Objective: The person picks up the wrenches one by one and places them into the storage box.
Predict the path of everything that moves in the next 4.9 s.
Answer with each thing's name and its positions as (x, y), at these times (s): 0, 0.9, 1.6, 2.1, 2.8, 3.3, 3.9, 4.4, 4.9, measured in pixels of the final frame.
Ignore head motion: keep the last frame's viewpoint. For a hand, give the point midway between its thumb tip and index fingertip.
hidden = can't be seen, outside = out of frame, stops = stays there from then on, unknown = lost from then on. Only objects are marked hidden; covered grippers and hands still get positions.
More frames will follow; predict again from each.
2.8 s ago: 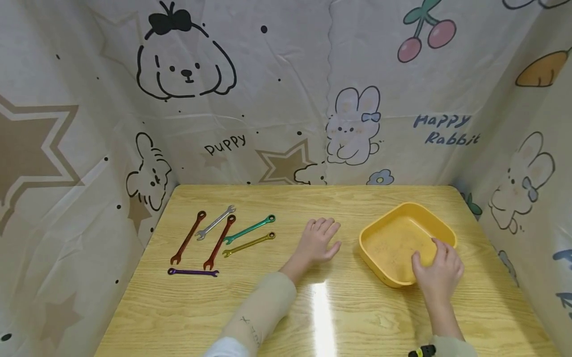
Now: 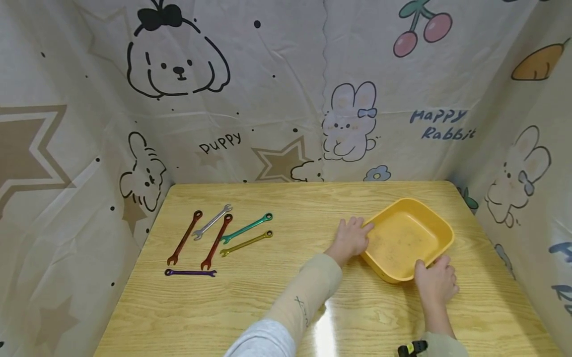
yellow plastic storage box: (405, 241) (403, 241) (398, 240) (396, 239) (389, 238) (383, 238) (375, 238) (369, 238) (363, 239)
left hand: (369, 229) (364, 233) (359, 232) (357, 233) (350, 235) (345, 238) (339, 241) (334, 244) (329, 246)
right hand: (426, 260) (423, 258) (420, 256) (417, 255) (410, 252) (405, 250) (398, 248) (393, 246) (388, 246)

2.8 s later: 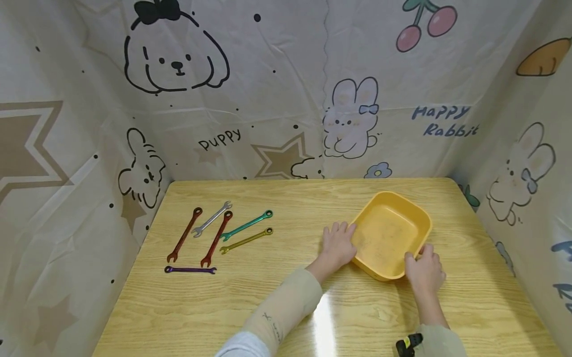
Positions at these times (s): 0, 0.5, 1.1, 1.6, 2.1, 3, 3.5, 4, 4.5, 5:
yellow plastic storage box: (390, 236) (384, 236) (376, 236) (369, 236) (364, 237) (354, 239) (348, 240) stops
left hand: (351, 233) (346, 235) (339, 239) (334, 242) (330, 243) (322, 249) (317, 250) (316, 250) (316, 240) (313, 230)
right hand: (411, 250) (405, 248) (399, 246) (393, 244) (388, 244) (379, 243) (374, 243) stops

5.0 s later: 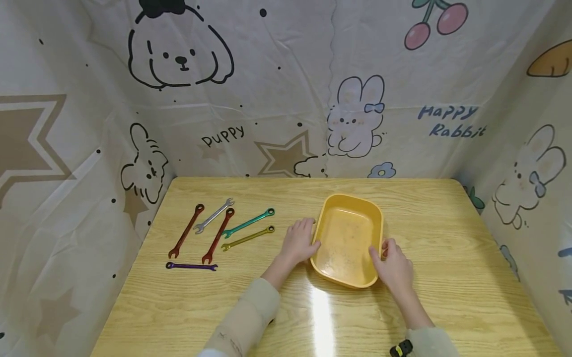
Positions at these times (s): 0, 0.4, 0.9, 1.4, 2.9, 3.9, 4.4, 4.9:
yellow plastic storage box: (347, 241) (347, 241) (345, 238) (341, 236) (324, 234) stops
left hand: (316, 229) (317, 230) (314, 230) (310, 231) (294, 232) (291, 233) (292, 230) (278, 224)
right hand: (374, 245) (374, 246) (372, 242) (368, 238) (350, 233) stops

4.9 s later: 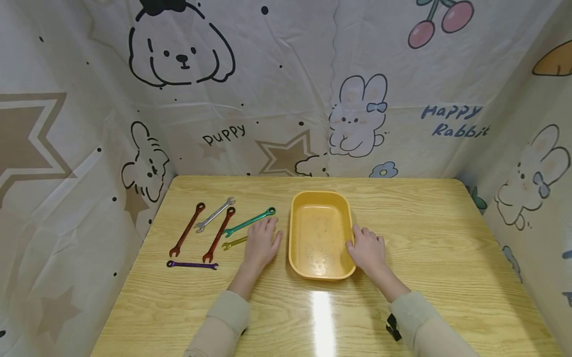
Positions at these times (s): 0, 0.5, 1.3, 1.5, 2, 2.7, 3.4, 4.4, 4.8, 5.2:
left hand: (279, 224) (266, 223) (263, 227) (262, 229) (263, 230) (263, 231) (264, 230) (265, 228) (266, 226) (271, 220)

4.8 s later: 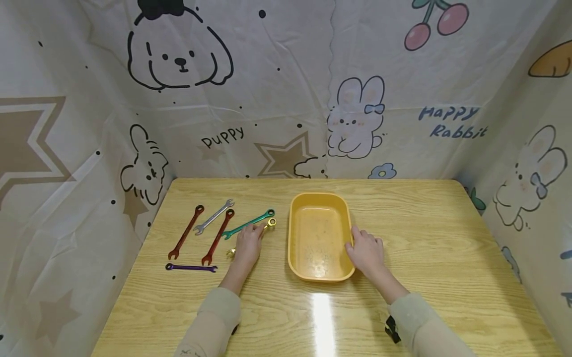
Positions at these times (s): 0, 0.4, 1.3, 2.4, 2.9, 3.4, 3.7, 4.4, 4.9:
gold wrench: (252, 238) (256, 233) (272, 231) (299, 228) (308, 229) (313, 232) (316, 237) (320, 247) (322, 250)
left hand: (265, 228) (269, 222) (284, 219) (309, 216) (319, 215) (325, 219) (325, 225) (327, 235) (328, 239)

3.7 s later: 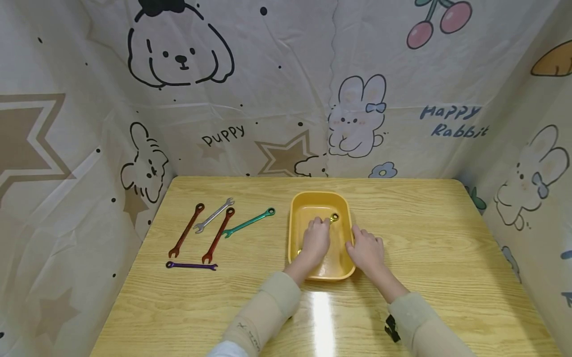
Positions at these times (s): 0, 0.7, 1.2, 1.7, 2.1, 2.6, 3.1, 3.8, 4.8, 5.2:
gold wrench: (316, 236) (321, 245) stops
left hand: (325, 224) (328, 234) (329, 238) (328, 239) (328, 239) (328, 240) (329, 239) (330, 231) (314, 219) (305, 215)

